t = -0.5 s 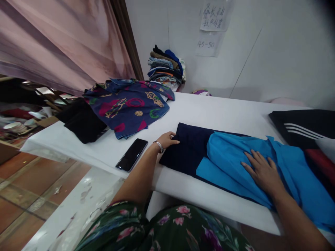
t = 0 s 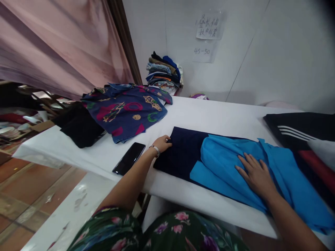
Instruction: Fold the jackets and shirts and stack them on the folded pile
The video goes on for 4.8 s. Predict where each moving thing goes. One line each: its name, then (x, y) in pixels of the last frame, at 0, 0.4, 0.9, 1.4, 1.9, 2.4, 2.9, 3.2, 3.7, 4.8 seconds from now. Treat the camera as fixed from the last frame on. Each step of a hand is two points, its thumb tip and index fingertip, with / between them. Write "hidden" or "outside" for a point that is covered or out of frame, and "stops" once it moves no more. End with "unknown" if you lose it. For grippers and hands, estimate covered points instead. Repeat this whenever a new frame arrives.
navy and bright blue shirt: (228, 165) (228, 165) (228, 165) (228, 165) (228, 165) (228, 165) (228, 165) (228, 165) (228, 165) (238, 159)
left hand: (170, 145)/(170, 141) (177, 140)/(172, 143) (195, 137)/(193, 129) (211, 158)/(209, 145) (207, 136)/(203, 129) (191, 130)/(184, 133) (221, 140)/(219, 132) (218, 160)/(218, 147) (218, 159)/(219, 147) (204, 159)/(207, 163)
right hand: (237, 169)/(238, 156) (236, 168)/(237, 156) (234, 166)/(235, 155) (255, 143)/(259, 133) (244, 147)/(247, 141) (243, 147)/(247, 140) (242, 146)/(246, 140) (257, 143)/(261, 136) (269, 144)/(267, 141) (265, 196)/(254, 185)

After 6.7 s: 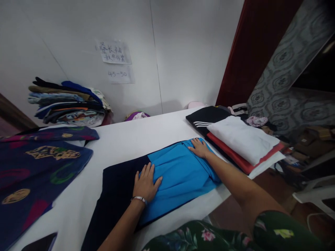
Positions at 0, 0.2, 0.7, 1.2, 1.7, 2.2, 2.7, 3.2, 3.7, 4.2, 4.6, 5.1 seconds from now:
navy and bright blue shirt: (165, 180) (165, 180) (165, 180) (165, 180) (165, 180) (165, 188) (167, 186) (183, 176) (184, 175) (186, 169) (196, 163) (201, 162)
left hand: (160, 176)/(154, 164) (159, 176)/(154, 164) (149, 179)/(142, 169) (128, 189)/(109, 183) (120, 190)/(101, 186) (113, 185)/(112, 182) (133, 179)/(126, 158) (164, 176)/(157, 156) (144, 171)/(140, 162) (158, 168)/(154, 156) (185, 166)/(181, 151) (203, 166)/(197, 153)
right hand: (188, 146)/(190, 139) (188, 146)/(190, 140) (188, 165)/(189, 154) (168, 191)/(166, 172) (152, 209)/(149, 186) (142, 213)/(142, 187) (141, 197)/(144, 174) (165, 174)/(159, 176) (163, 180)/(161, 171) (180, 169)/(178, 160) (205, 159)/(202, 149) (217, 156)/(212, 146)

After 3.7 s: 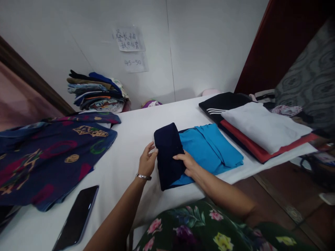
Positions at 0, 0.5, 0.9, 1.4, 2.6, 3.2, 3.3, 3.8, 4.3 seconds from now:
navy and bright blue shirt: (193, 152) (195, 148) (205, 145) (211, 146) (168, 149) (160, 153) stops
left hand: (157, 149)/(154, 142) (170, 148)/(166, 138) (195, 149)/(191, 134) (213, 151)/(208, 138) (153, 144)/(147, 136) (183, 167)/(184, 152) (182, 166)/(184, 152) (181, 164)/(182, 155) (157, 133)/(150, 135)
right hand: (174, 158)/(172, 150) (190, 150)/(188, 142) (215, 142)/(213, 134) (228, 143)/(224, 133) (195, 150)/(190, 137) (170, 157)/(163, 141) (160, 159)/(153, 143) (168, 140)/(172, 132) unknown

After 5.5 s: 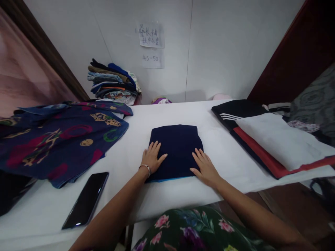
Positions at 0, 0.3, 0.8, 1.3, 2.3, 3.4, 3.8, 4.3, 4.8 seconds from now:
left hand: (168, 153)/(163, 142) (157, 155)/(150, 146) (158, 155)/(151, 146) (157, 155)/(150, 146) (145, 155)/(153, 146) unknown
right hand: (190, 166)/(191, 151) (194, 166)/(194, 152) (176, 132)/(180, 127) (187, 131)/(192, 126) (204, 157)/(195, 149) (194, 131)/(195, 132) (179, 134)/(180, 124) (185, 130)/(188, 126) (185, 131)/(188, 126)

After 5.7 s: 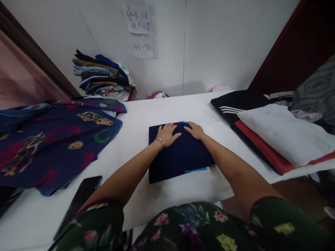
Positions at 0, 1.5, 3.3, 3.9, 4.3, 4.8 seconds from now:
navy and bright blue shirt: (178, 151) (178, 151) (178, 151) (177, 148) (181, 146) (198, 109)
left hand: (179, 131)/(176, 125) (178, 135)/(175, 128) (173, 133)/(172, 128) (174, 133)/(172, 128) (157, 139)/(156, 134) (162, 128)/(173, 125)
right hand: (184, 126)/(187, 122) (181, 150)/(182, 134) unknown

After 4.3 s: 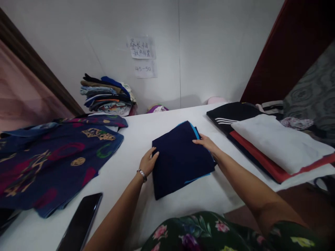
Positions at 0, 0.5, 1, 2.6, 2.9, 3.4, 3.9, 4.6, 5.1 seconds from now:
navy and bright blue shirt: (181, 158) (194, 126) (179, 157) (168, 167) (168, 168) (176, 163) stops
left hand: (158, 152)/(157, 148) (163, 142)/(173, 139) (161, 160)/(169, 164) (153, 157)/(152, 155) (153, 155)/(153, 150) (182, 132)/(180, 131) (175, 139)/(172, 135) (146, 172)/(145, 174) (143, 174)/(144, 172)
right hand: (193, 141)/(193, 137) (188, 122)/(184, 116) (156, 184)/(154, 174) (196, 153)/(197, 150) (189, 146)/(186, 146) (194, 188)/(188, 198) (177, 164)/(177, 151) (207, 174)/(208, 160) (203, 191)/(204, 171)

